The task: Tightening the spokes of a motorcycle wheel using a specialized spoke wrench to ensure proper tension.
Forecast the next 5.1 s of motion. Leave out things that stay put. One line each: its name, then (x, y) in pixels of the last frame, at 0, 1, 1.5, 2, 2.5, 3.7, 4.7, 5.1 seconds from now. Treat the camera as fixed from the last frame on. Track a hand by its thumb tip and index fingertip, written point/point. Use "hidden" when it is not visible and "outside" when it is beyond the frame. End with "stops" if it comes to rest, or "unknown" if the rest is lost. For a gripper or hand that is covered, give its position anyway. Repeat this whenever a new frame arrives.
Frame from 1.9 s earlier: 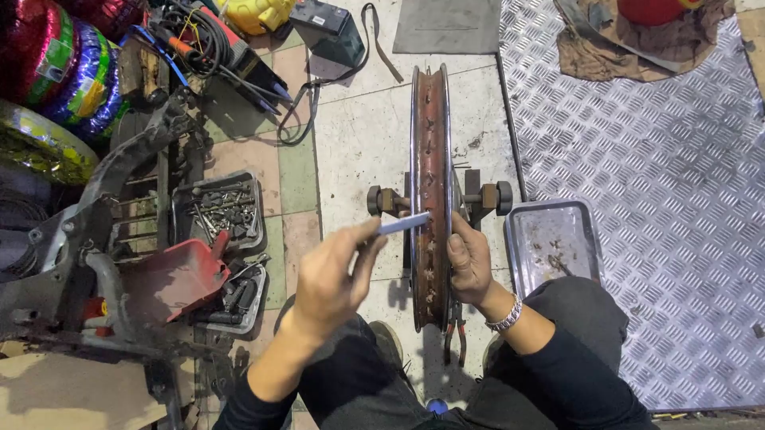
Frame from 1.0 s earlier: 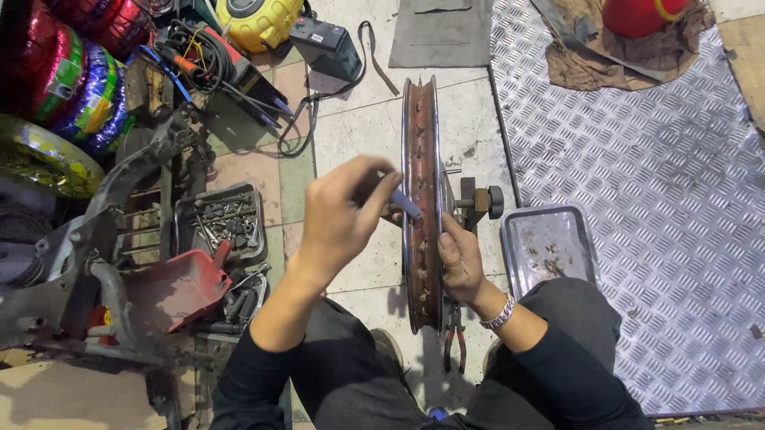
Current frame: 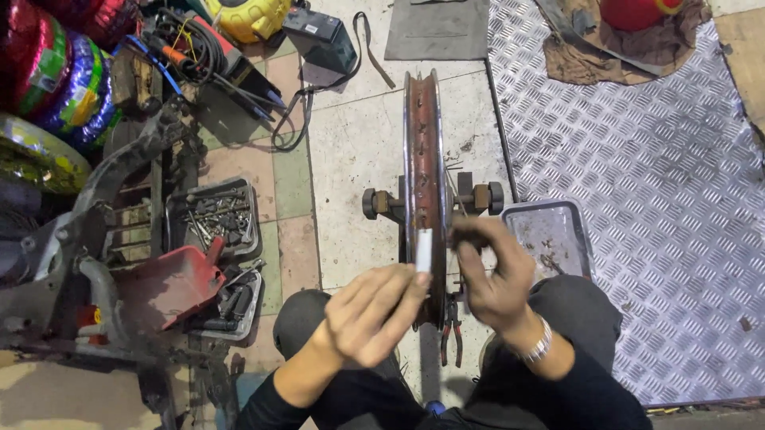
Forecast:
flat silver spoke wrench: (423, 252) hidden hidden hidden hidden (358, 198) stops
rusty spoked motorcycle wheel: (424, 198) (425, 219) (420, 219) (417, 223) (412, 218) (399, 207) (398, 200) (406, 200)
left hand: (422, 283)/(423, 279) (424, 223)/(420, 211) (435, 222)/(417, 217) (434, 225)/(418, 219) (384, 192)/(389, 214) (336, 185)/(338, 190) (415, 203)/(417, 203) (423, 211)/(418, 189)
right hand: (463, 245)/(455, 225) (472, 239)/(464, 249) (463, 236)/(451, 251) (458, 242)/(447, 249) (434, 225)/(450, 227) (461, 225)/(448, 234) (456, 224)/(444, 232) (435, 221)/(459, 235)

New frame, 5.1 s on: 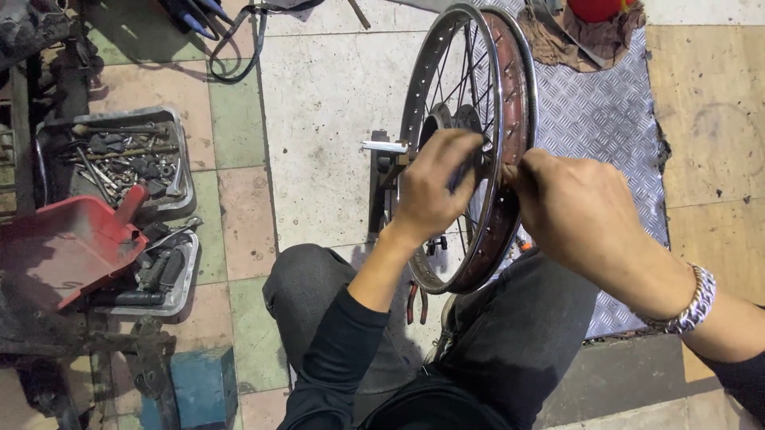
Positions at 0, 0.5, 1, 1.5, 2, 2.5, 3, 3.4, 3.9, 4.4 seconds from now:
right hand: (514, 174)/(537, 190) (513, 174)/(549, 198) (532, 173)/(528, 186) (537, 170)/(537, 188) (514, 167)/(541, 189) (514, 167)/(549, 194) (545, 172)/(535, 186) (541, 168)/(540, 188) (560, 175)/(539, 186) (548, 174)/(537, 189)

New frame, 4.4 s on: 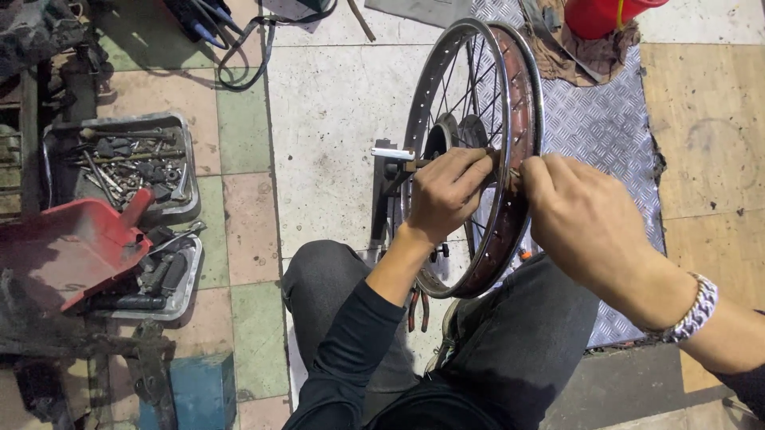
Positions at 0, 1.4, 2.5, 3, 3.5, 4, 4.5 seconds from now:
left hand: (479, 165)/(491, 158) (479, 162)/(489, 158) (483, 164)/(492, 158) (479, 162)/(490, 157) (479, 162)/(490, 157) (479, 162)/(489, 156) (387, 149)/(374, 148)
right hand: (553, 182)/(543, 196) (517, 185)/(541, 186) (548, 187)/(534, 190) (538, 181)/(542, 193) (515, 174)/(547, 214) (521, 180)/(536, 210) (547, 146)/(549, 160)

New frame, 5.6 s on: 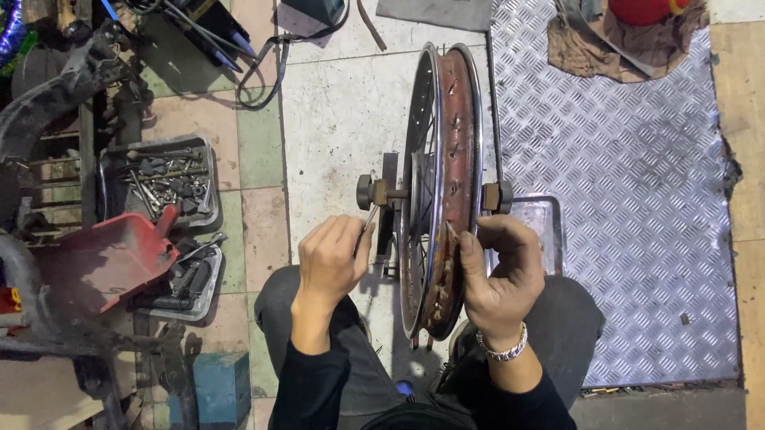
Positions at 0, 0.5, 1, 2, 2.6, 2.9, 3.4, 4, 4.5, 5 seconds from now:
flat silver spoke wrench: (368, 221) (379, 257) (410, 233) (415, 241) (433, 273) (454, 276) (468, 275) hidden hidden (427, 294)
rusty spoked motorcycle wheel: (440, 191) (440, 191) (437, 195) (434, 205) (432, 213) (435, 220) (429, 236) (430, 230) stops
left hand: (369, 226)/(363, 237) (375, 248)/(367, 239) (400, 221)/(405, 215) (417, 215)/(421, 213) (437, 273)/(437, 270) (457, 276)/(437, 249) (464, 256)/(459, 225) (445, 228)/(423, 206) (445, 239)/(436, 214) (432, 266)/(458, 235)
right hand: (467, 231)/(487, 216) (462, 244)/(482, 218) (459, 243)/(460, 230) (453, 250)/(461, 234) (460, 272)/(463, 218) (458, 295)/(478, 265) (481, 281)/(497, 264) (414, 192)/(417, 178) (386, 272)/(373, 265) (407, 305)/(393, 298)

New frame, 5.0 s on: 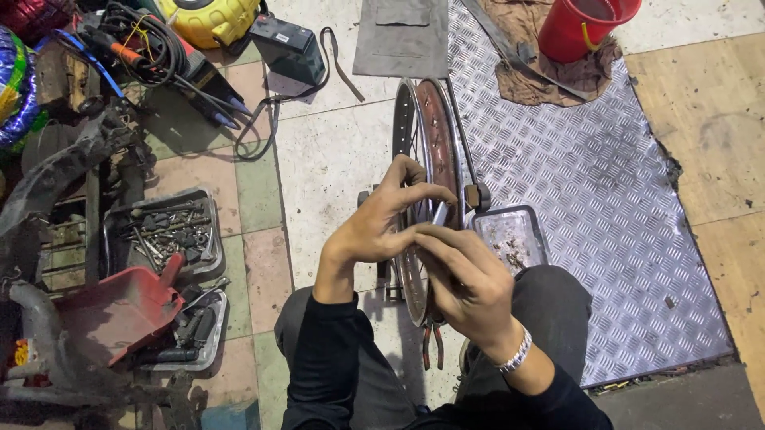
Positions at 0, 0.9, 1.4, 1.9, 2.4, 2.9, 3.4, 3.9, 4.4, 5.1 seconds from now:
flat silver spoke wrench: (439, 216) (451, 178) (436, 171) (435, 216) (470, 202) (460, 209) (449, 218) (486, 209) (497, 216) hidden
left hand: (436, 226)/(452, 200) (429, 199)/(437, 186) (424, 191)/(431, 178) (433, 204)/(449, 187) (435, 198)/(446, 192) (405, 174)/(412, 160) (434, 207)/(448, 184) (446, 208)/(456, 199) (455, 203)/(452, 199) (407, 200)/(401, 188)
right hand: (422, 249)/(411, 241) (453, 161)/(465, 138) (429, 179)/(425, 150) (409, 245)/(403, 245) (486, 201)/(502, 186) (419, 177)/(405, 163) (451, 261)/(441, 250) (508, 205)/(511, 185) (510, 217)/(501, 210) (463, 218)/(455, 205)

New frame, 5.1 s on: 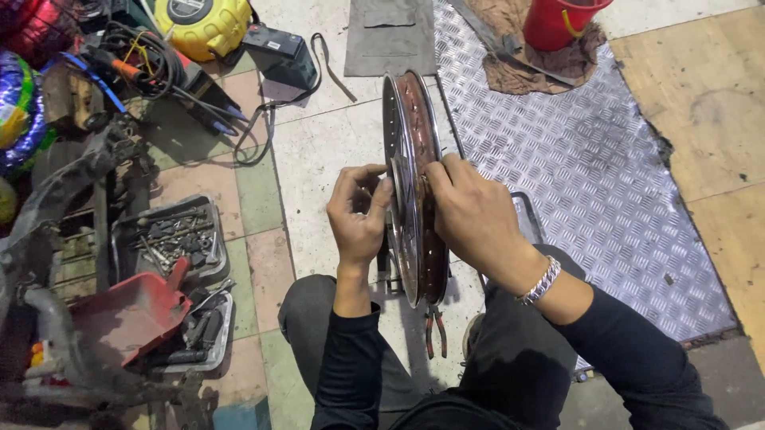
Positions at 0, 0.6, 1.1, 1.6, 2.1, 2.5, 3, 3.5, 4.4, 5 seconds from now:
flat silver spoke wrench: hidden hidden hidden hidden hidden hidden (452, 203) (447, 212) (441, 194) (425, 181)
rusty spoked motorcycle wheel: (416, 189) (408, 189) (407, 190) (406, 188) (423, 166) (423, 166) (415, 158) stops
left hand: (389, 177)/(384, 168) (366, 184)/(366, 182) (378, 187)/(378, 185) (379, 187)/(380, 185) (395, 188)/(396, 184) (396, 179)/(395, 181) (413, 204)/(407, 187) (419, 204)/(412, 186) (419, 202)/(417, 187) (415, 198)/(416, 187)
right hand: (444, 192)/(435, 180) (423, 187)/(432, 169) (424, 186)/(440, 185) (432, 196)/(425, 187) (539, 190)/(542, 195) (575, 172)/(572, 160) (473, 193)/(461, 196) (466, 213)/(455, 207) (464, 174)/(458, 172) (427, 161)/(418, 147)

